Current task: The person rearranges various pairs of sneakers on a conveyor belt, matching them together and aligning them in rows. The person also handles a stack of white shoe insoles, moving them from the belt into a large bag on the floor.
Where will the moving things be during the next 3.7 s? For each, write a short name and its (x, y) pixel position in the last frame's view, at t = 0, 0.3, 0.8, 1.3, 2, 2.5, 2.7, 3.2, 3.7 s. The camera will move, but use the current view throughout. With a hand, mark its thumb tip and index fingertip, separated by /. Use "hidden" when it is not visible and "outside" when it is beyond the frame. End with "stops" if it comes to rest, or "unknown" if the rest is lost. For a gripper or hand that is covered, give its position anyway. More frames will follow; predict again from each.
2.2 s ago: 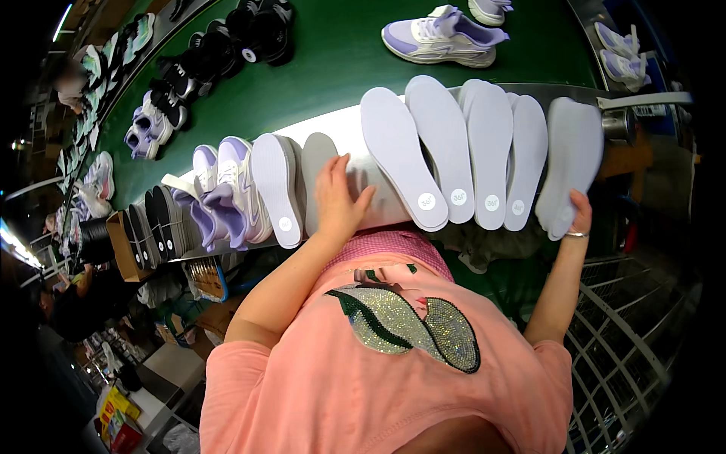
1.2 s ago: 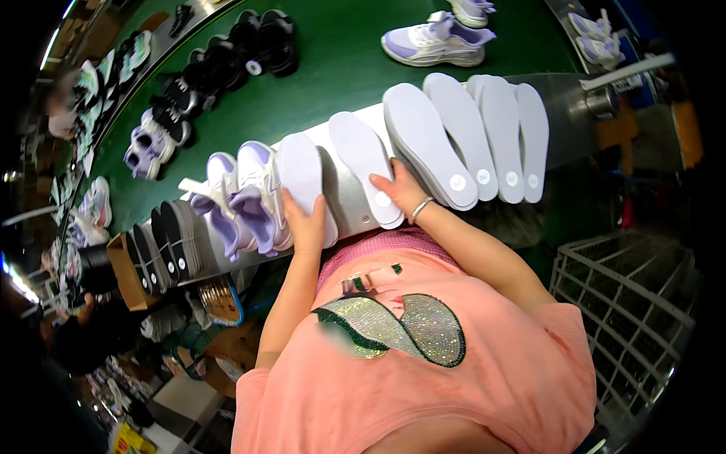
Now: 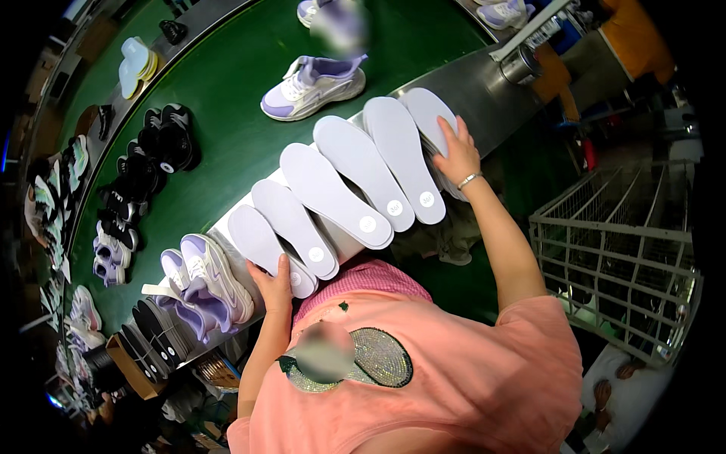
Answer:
white insole with grey underside: (261, 242) (265, 243) (263, 235) (279, 227) hidden hidden hidden hidden hidden
white and purple sneaker: (185, 295) (185, 295) (177, 285) (199, 284) (185, 274) (191, 270) (187, 274) (190, 274) (190, 280)
left hand: (284, 258)/(249, 256) (286, 260)/(253, 254) (199, 310)/(198, 300) (175, 282)/(176, 270) (180, 282)/(178, 273) (192, 280)/(175, 263) (192, 290)/(177, 270) (195, 291)/(182, 272) (187, 289)/(178, 272)
right hand: (439, 157)/(441, 118) (443, 158)/(447, 119) (281, 266)/(278, 244) (292, 254)/(294, 236) (208, 309)/(211, 300) (210, 314)/(210, 307) (207, 303)/(209, 297) (211, 300)/(217, 294) (204, 308)/(208, 301)

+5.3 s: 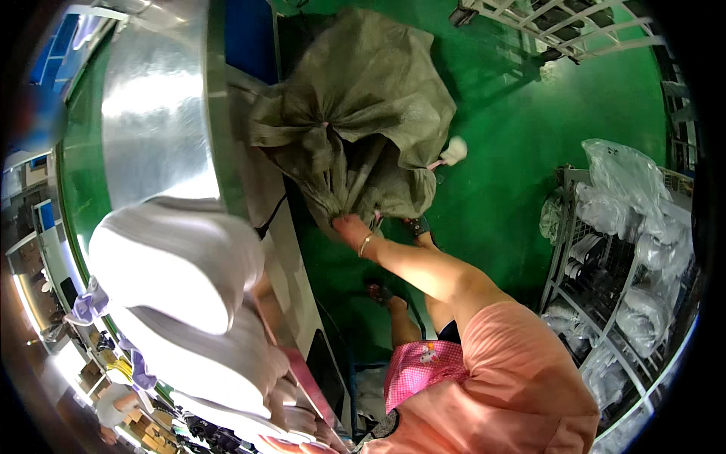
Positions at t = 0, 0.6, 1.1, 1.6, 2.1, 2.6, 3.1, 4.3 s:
white insole: hidden hidden hidden hidden hidden (241, 396) outside hidden
white and purple sneaker: (288, 453) (288, 453) (288, 453) (288, 453) (288, 453) (290, 453) (291, 442) (288, 424)
large olive-green sack: (354, 119) (371, 181) (327, 312) outside stops
left hand: (299, 426)/(259, 427) (300, 432)/(264, 427) (306, 423)/(267, 421) outside outside outside outside/(269, 445) (268, 447)/(264, 438)
right hand: (335, 233)/(335, 231) (327, 279)/(328, 281) (377, 107)/(388, 97) (448, 287)/(449, 283) (296, 452)/(290, 441) (276, 405)/(255, 397) outside (311, 431)/(307, 420)

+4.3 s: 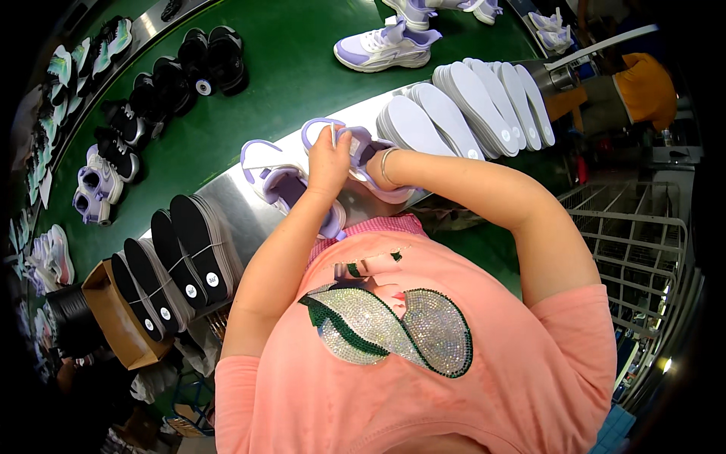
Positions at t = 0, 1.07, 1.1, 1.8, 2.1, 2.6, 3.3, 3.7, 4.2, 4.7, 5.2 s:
white insole: hidden (388, 173) (383, 171) (379, 170) (386, 169) (385, 169) hidden hidden hidden (397, 168) (340, 178)
white and purple sneaker: (280, 182) (280, 182) (280, 182) (280, 182) (280, 182) (280, 182) (280, 182) (280, 182) (280, 182) (280, 182) (273, 159)
white and purple sneaker: (357, 159) (364, 158) (364, 158) (361, 158) (362, 157) (365, 158) (361, 158) (362, 152) (336, 165) (356, 157) (327, 155)
left hand: (348, 134)/(342, 130) (353, 135)/(346, 131) (353, 135)/(347, 130) (355, 135)/(349, 133) (355, 132)/(348, 132) (360, 141)/(353, 133) (355, 134)/(353, 135) (356, 125)/(355, 129) (378, 155)/(375, 149) (112, 298)/(99, 305) (321, 174)/(282, 145)
right hand: (373, 185)/(374, 178) (387, 158)/(384, 158) (383, 168)/(383, 167) (388, 172)/(389, 169) (409, 191)/(402, 185) (409, 184)/(401, 179) (382, 183)/(391, 178) (372, 145)/(370, 153) (408, 151)/(403, 153) (405, 198)/(407, 181) (370, 200)/(362, 178)

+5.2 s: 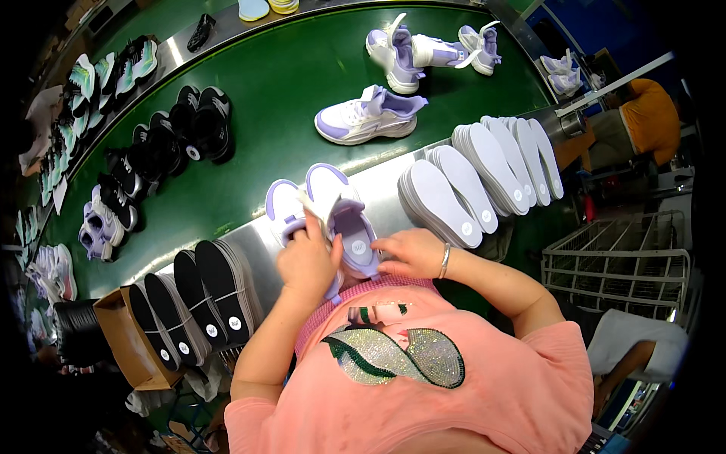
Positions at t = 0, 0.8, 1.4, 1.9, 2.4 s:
white insole: (355, 239) (284, 112) (278, 121) hidden hidden
white and purple sneaker: (293, 221) (235, 99) (235, 120) (242, 117) (242, 117)
white and purple sneaker: (344, 219) (281, 107) (283, 101) stops
white and purple sneaker: (369, 117) (369, 117) (362, 108) (330, 106) (329, 265)
white and purple sneaker: (395, 57) (395, 57) (384, 49) (383, 53) (366, 221)
white and purple sneaker: (437, 51) (441, 52) (465, 62) stops
left hand: (338, 238)/(302, 208) (267, 122)/(243, 102) (244, 150)/(230, 135) (317, 155)/(285, 147) (339, 252)/(323, 241)
right hand: (382, 265)/(376, 242) (444, 45)/(449, 50) (389, 102)/(387, 86) (393, 106)/(400, 104) (385, 268)/(393, 264)

